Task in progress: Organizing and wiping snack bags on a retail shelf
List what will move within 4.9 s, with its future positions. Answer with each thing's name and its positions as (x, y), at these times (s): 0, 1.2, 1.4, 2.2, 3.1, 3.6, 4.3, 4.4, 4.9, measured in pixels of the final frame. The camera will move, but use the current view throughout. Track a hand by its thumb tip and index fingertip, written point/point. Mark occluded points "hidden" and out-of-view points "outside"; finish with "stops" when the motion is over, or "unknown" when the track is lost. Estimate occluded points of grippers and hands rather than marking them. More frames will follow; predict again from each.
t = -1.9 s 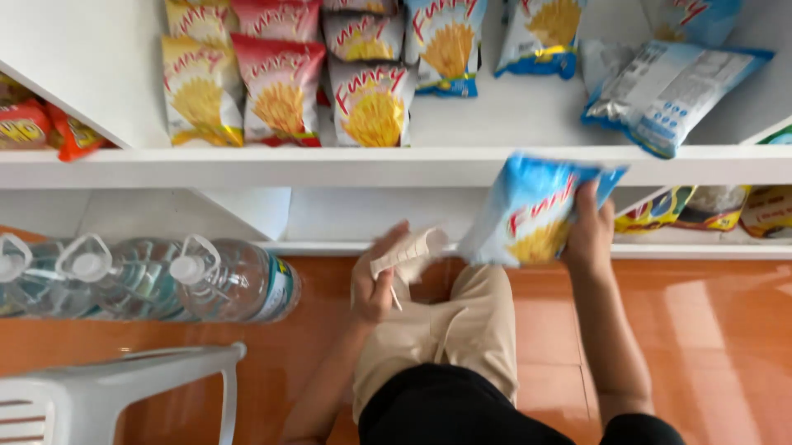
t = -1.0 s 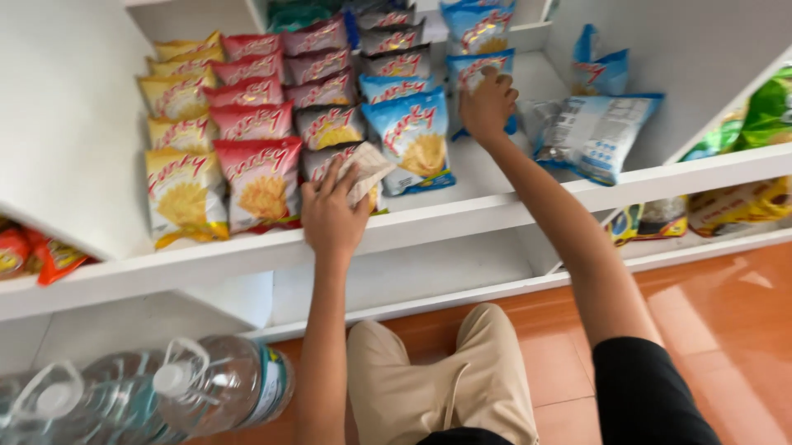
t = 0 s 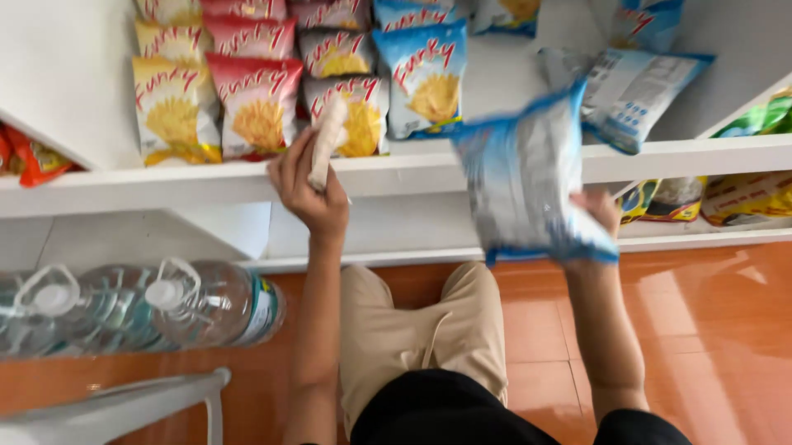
beige wiping cloth: (327, 140) (444, 250) (410, 232) (392, 250) (431, 224) (388, 222) (357, 229) (359, 218) (429, 64)
blue Funky snack bag: (532, 183) (437, 296) (427, 297) (442, 279) (448, 276) (473, 198) (423, 194) (426, 183) outside
blue Funky snack bag: (507, 15) (507, 15) (507, 15) (507, 15) (507, 15) (507, 15) outside (575, 3) outside
left hand: (338, 163)/(327, 137) (429, 251)/(432, 227) (401, 241)/(396, 220) (409, 264)/(397, 258) (423, 233)/(426, 213) (454, 234)/(397, 186) (399, 224)/(362, 204) (413, 211)/(364, 185) (507, 27)/(458, 24)
right hand: (573, 193)/(553, 193) (440, 296)/(442, 273) (434, 296)/(435, 273) (453, 284)/(457, 262) (444, 286)/(456, 263) (561, 104)/(519, 100) (508, 0)/outside (501, 24)/outside (574, 31)/outside

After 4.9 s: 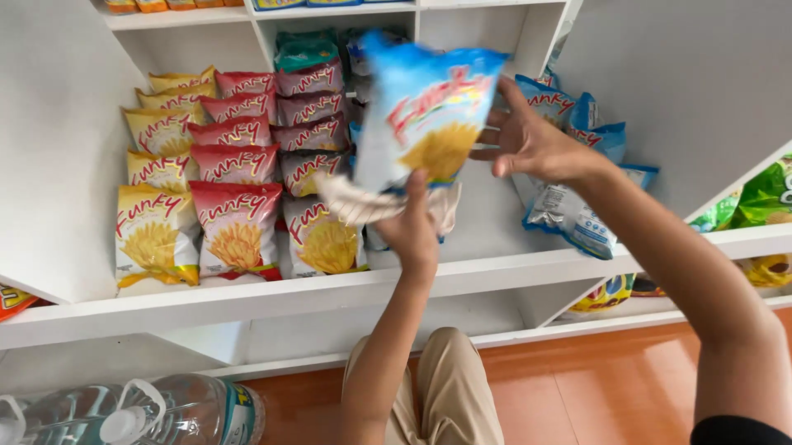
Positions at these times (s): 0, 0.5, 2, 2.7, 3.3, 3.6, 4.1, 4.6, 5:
beige wiping cloth: (365, 204) (493, 246) (421, 221) (457, 335) (409, 332) (416, 363) (350, 349) (400, 365) (407, 323)
blue Funky snack bag: (424, 117) (440, 82) (434, 114) hidden hidden hidden hidden hidden hidden
blue Funky snack bag: (544, 109) (544, 109) (485, 120) (452, 383) (432, 370) (423, 363) (413, 374) (395, 386) (415, 406)
left hand: (431, 172)/(389, 167) (452, 252)/(474, 222) (422, 236)/(407, 232) (452, 356)/(458, 323) (410, 346)/(408, 313) (435, 394)/(413, 356) (372, 363)/(359, 356) (431, 368)/(423, 340) (404, 328)/(389, 314)
right hand: (488, 176)/(474, 87) (443, 97)/(462, 72) (490, 86)/(535, 72) (455, 358)/(460, 331) (437, 344)/(449, 313) (439, 335)/(430, 330) (444, 374)/(431, 351) (413, 394)/(431, 363) (419, 406)/(435, 380)

